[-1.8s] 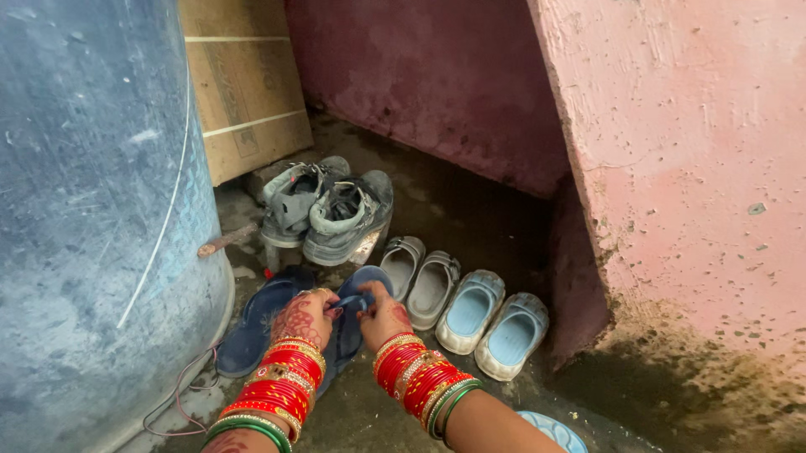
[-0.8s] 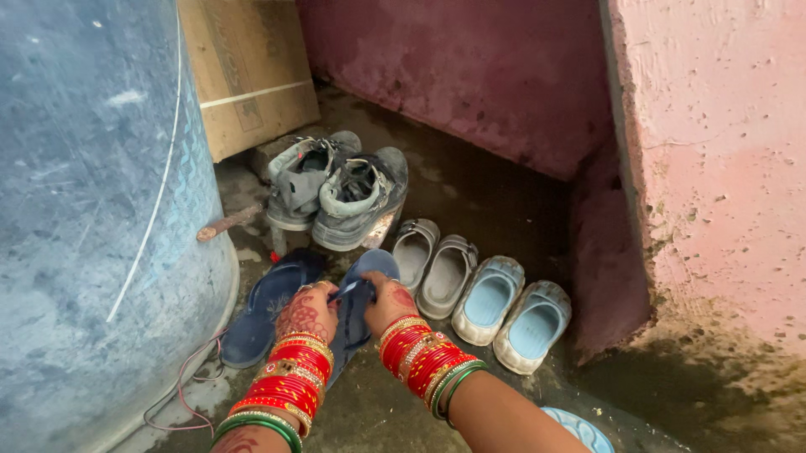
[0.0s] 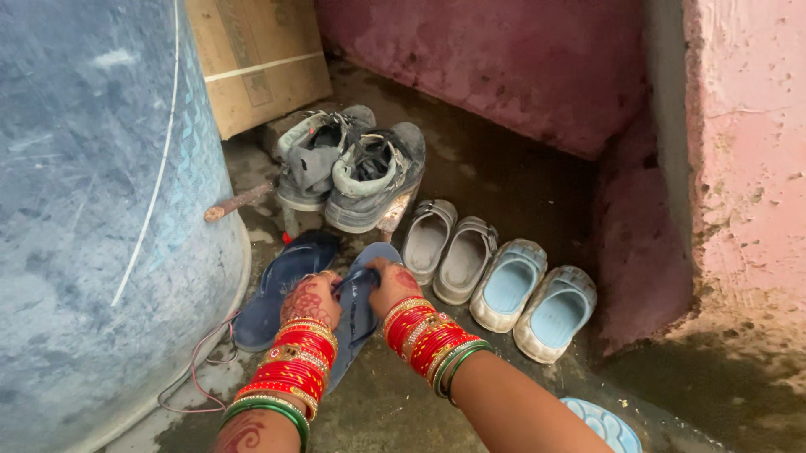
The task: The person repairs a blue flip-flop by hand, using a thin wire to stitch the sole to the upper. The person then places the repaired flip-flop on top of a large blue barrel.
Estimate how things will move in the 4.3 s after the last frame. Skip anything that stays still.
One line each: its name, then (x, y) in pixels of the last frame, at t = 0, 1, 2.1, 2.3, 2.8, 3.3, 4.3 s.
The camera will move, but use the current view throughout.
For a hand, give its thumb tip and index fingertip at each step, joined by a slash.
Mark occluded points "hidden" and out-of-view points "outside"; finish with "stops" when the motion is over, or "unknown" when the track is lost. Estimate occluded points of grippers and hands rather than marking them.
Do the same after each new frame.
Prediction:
dark blue flip-flop: (354, 312) (340, 313) (343, 328) (343, 329) (339, 319) (332, 316) (327, 319)
left hand: (334, 302)/(339, 281) (326, 300)/(333, 276) (328, 303)/(326, 278) (335, 305)/(328, 280) (331, 301)/(327, 281) (321, 300)/(323, 282) (315, 322)/(319, 289)
right hand: (377, 289)/(370, 267) (370, 274)/(360, 255) (358, 309)/(339, 280) (356, 309)/(332, 279) (337, 306)/(337, 269) (350, 311)/(336, 269) (352, 320)/(325, 282)

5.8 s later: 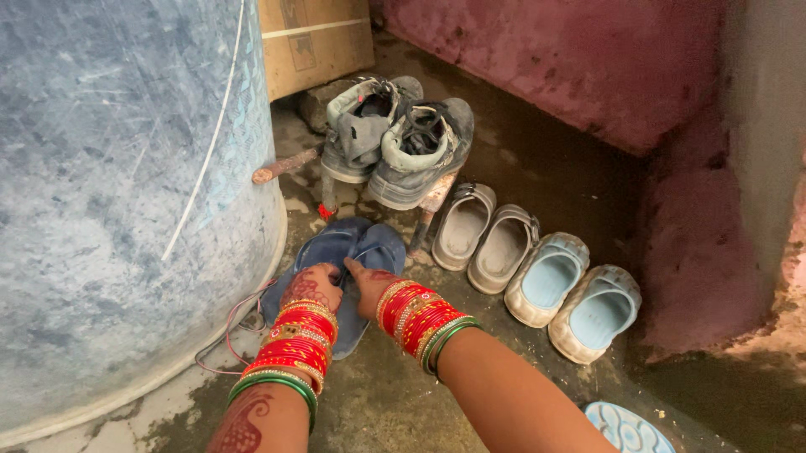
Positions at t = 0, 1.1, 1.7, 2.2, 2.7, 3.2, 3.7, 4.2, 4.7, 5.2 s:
dark blue flip-flop: (353, 296) (355, 294) (358, 321) stops
thin pink wire: (232, 336) (232, 336) (227, 332) (260, 337) (247, 385) (255, 384) (263, 384) (271, 383) (253, 390) (398, 338)
left hand: (334, 292)/(335, 272) (340, 296)/(335, 261) (311, 269)/(312, 253) (259, 290)/(263, 267) (256, 326)/(262, 283) (266, 332)/(267, 300) (259, 336)/(256, 312) (254, 314)/(244, 295) (270, 264)/(251, 247) (435, 217)/(419, 204)
right hand: (365, 308)/(350, 257) (367, 298)/(357, 257) (349, 300)/(337, 264) (290, 335)/(270, 330) (276, 342)/(266, 323) (288, 348)/(265, 328) (288, 364)/(250, 326) (295, 360)/(283, 308) (308, 337)/(308, 248) (379, 283)/(413, 180)

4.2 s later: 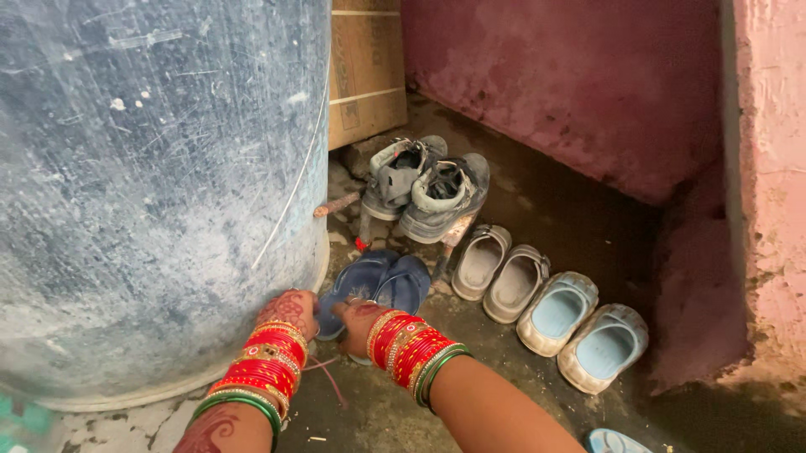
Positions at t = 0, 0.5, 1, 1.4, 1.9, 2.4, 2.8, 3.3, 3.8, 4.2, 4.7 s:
thin pink wire: (322, 366) (316, 359) (415, 309) (527, 254) (642, 254) outside outside outside outside outside outside
left hand: (314, 311)/(306, 297) (334, 271)/(320, 259) (453, 238)/(442, 230) (534, 211)/(536, 213) (672, 218)/(674, 225) outside/(749, 257) outside outside outside outside/(791, 371) outside/(767, 285)
right hand: (344, 347)/(334, 309) (358, 326)/(360, 261) (414, 282)/(438, 215) (505, 294)/(484, 246) (592, 272)/(580, 249) (782, 272)/(746, 267) outside outside outside outside outside

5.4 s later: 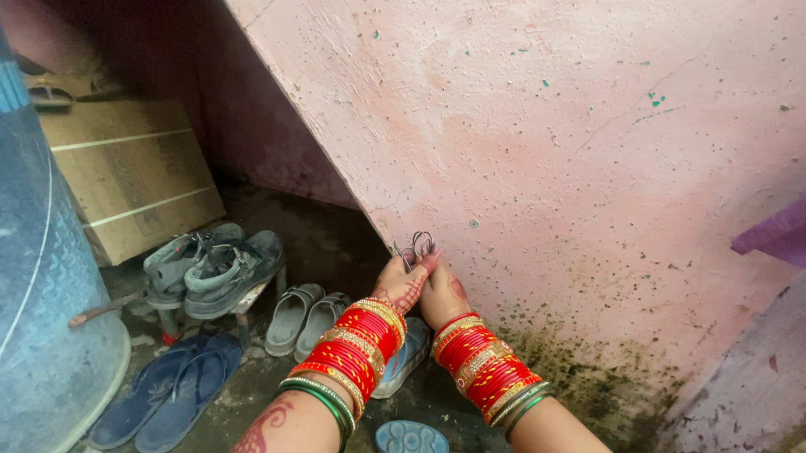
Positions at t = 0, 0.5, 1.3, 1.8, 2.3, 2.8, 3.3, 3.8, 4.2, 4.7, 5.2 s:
thin pink wire: (414, 250) (408, 257) (414, 266) (420, 292) (416, 299) (419, 297) (421, 293) (422, 295) (421, 311) (420, 339) (407, 366)
left hand: (436, 253)/(430, 261) (413, 261)/(404, 267) (410, 277)/(408, 278) (406, 276)/(412, 296) (404, 279)/(393, 296) (419, 274)/(406, 297) (417, 273)/(414, 314) (422, 284)/(406, 299) (422, 300)/(410, 311) (415, 331)/(402, 334) (405, 352)/(389, 355)
right hand: (423, 269)/(424, 262) (406, 287)/(407, 275) (417, 280)/(432, 268) (417, 312)/(413, 268) (413, 307)/(405, 288) (430, 289)/(424, 290) (436, 284)/(432, 281) (436, 294)/(431, 290) (431, 314)/(427, 312) (426, 348)/(425, 332) (429, 392)/(427, 357)

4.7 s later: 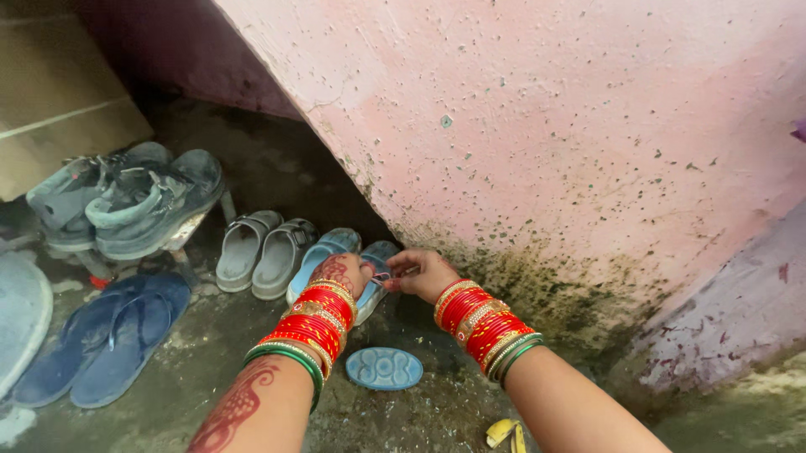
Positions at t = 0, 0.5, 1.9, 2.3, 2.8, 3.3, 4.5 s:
thin pink wire: (382, 277) (370, 308) (361, 344) (358, 344) (359, 341) (356, 316) hidden
light blue oval scrub brush: (384, 369) (384, 369) (373, 353) (371, 352) (375, 335) (385, 309) (342, 253)
left hand: (373, 268)/(359, 272) (365, 292)/(348, 296) (358, 323)/(338, 322) (359, 325)/(339, 323) (360, 323)/(338, 318) (358, 294)/(335, 296) (331, 231)/(339, 234)
right hand: (388, 288)/(388, 268) (395, 336)/(394, 295) (377, 372)/(374, 329) (383, 373)/(374, 322) (383, 360)/(377, 306) (388, 341)/(394, 288) (310, 276)/(347, 216)

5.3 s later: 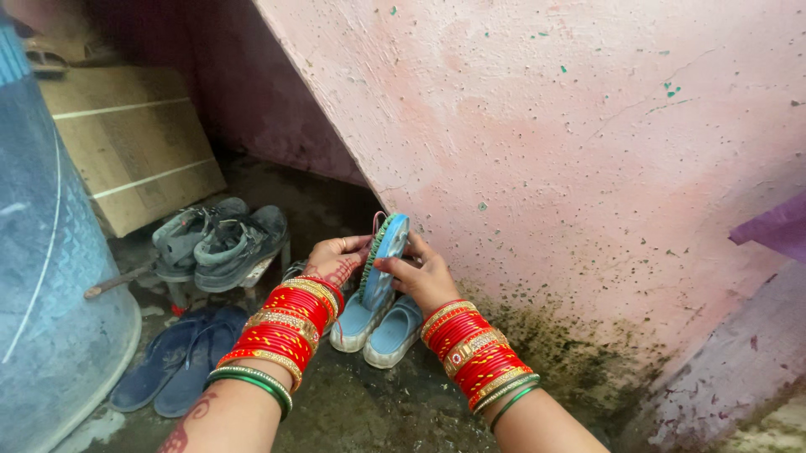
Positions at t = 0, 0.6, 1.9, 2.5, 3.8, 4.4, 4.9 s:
thin pink wire: (375, 233) (354, 229) (320, 206) (331, 205) (265, 219) (213, 217) (72, 166)
light blue oval scrub brush: (384, 260) (365, 253) (332, 220) (340, 220) (280, 221) (215, 223) (63, 182)
left hand: (369, 250)/(376, 239) (347, 250)/(353, 234) (316, 225)/(301, 203) (330, 226)/(328, 211) (268, 242)/(260, 227) (214, 242)/(202, 216) (77, 196)/(62, 164)
right hand: (381, 264)/(395, 230) (371, 257)/(369, 222) (323, 208)/(336, 191) (336, 212)/(344, 192) (259, 215)/(267, 194) (192, 221)/(211, 193) (35, 174)/(82, 100)

